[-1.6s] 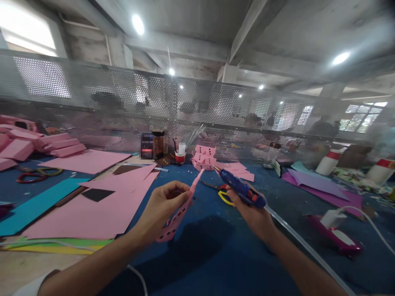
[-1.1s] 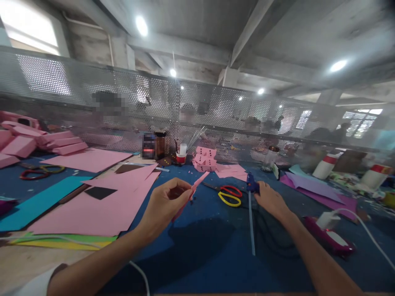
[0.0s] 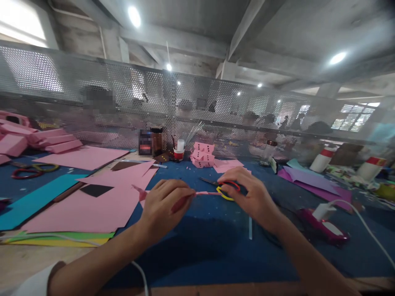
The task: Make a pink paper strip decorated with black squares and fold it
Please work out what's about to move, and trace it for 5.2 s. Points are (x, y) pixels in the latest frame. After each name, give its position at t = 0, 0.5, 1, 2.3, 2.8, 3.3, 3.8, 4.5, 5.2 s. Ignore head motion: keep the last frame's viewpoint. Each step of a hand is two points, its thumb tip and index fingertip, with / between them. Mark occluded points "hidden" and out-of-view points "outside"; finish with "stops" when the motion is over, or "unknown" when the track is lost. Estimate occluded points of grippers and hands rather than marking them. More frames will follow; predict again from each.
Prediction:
pink paper strip with black squares: (176, 200) (176, 200) (178, 200) (186, 222) (189, 219) (195, 219) (201, 221) stops
left hand: (190, 196)/(195, 194) (191, 201)/(198, 199) (192, 201)/(199, 200) (207, 203)/(204, 206) (199, 191)/(197, 194) stops
right hand: (226, 185)/(221, 181) (211, 200)/(209, 197) (211, 200)/(209, 200) (215, 195)/(211, 193) (212, 194)/(209, 190) (204, 204)/(201, 206) (206, 202)/(206, 206) (206, 206)/(206, 208) (206, 206)/(207, 210)

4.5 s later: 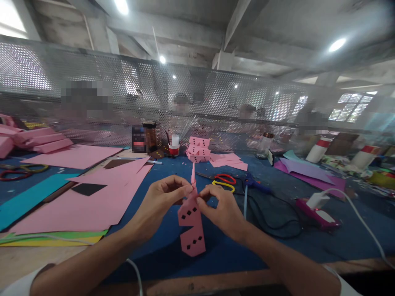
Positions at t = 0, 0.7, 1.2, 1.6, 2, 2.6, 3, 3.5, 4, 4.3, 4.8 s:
pink paper strip with black squares: (191, 216) (191, 216) (191, 217) (191, 217) (190, 217) (190, 221) (191, 225) (196, 226) (198, 223) (194, 218) (192, 218)

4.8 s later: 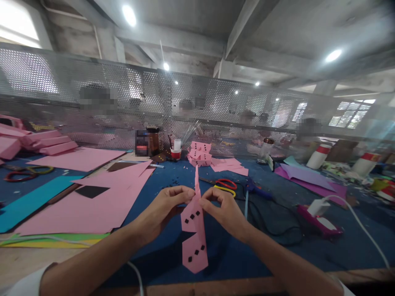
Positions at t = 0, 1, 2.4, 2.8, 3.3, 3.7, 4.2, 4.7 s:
pink paper strip with black squares: (194, 222) (202, 223) (202, 221) (197, 222) stops
left hand: (195, 194)/(195, 201) (203, 210)/(205, 212) (206, 196)/(201, 204) (204, 198)/(200, 204) stops
right hand: (200, 201)/(202, 206) (204, 196)/(201, 203) (205, 193)/(203, 193) (203, 194)/(201, 195) (203, 195)/(201, 195) stops

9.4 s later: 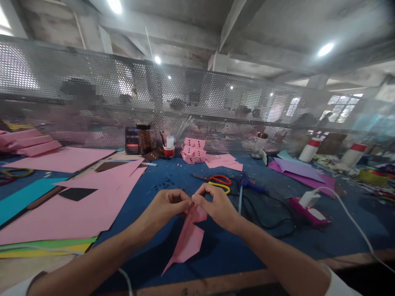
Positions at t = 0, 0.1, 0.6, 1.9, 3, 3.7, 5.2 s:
right hand: (195, 197)/(196, 202) (195, 197)/(196, 202) (195, 195)/(196, 201) (196, 190)/(202, 201) (195, 196)/(197, 204) stops

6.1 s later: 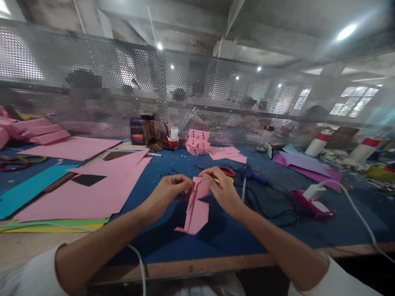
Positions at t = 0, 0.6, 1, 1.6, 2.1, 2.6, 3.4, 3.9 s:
pink paper strip with black squares: (196, 202) (189, 181) (188, 179) (190, 179) (192, 176) (191, 180) (190, 209) (193, 211)
left hand: (195, 183)/(192, 189) (182, 168)/(180, 175) (181, 168)/(177, 174) (179, 167)/(181, 163) (180, 167)/(180, 162) (180, 166)/(180, 167) (193, 184)/(192, 188) (196, 186)/(197, 180)
right hand: (206, 175)/(202, 177) (188, 213)/(191, 197) (191, 200)/(192, 197) (198, 185)/(200, 184) (202, 179)/(204, 179) (203, 181)/(204, 181) (207, 173)/(206, 173) (204, 177)/(203, 178)

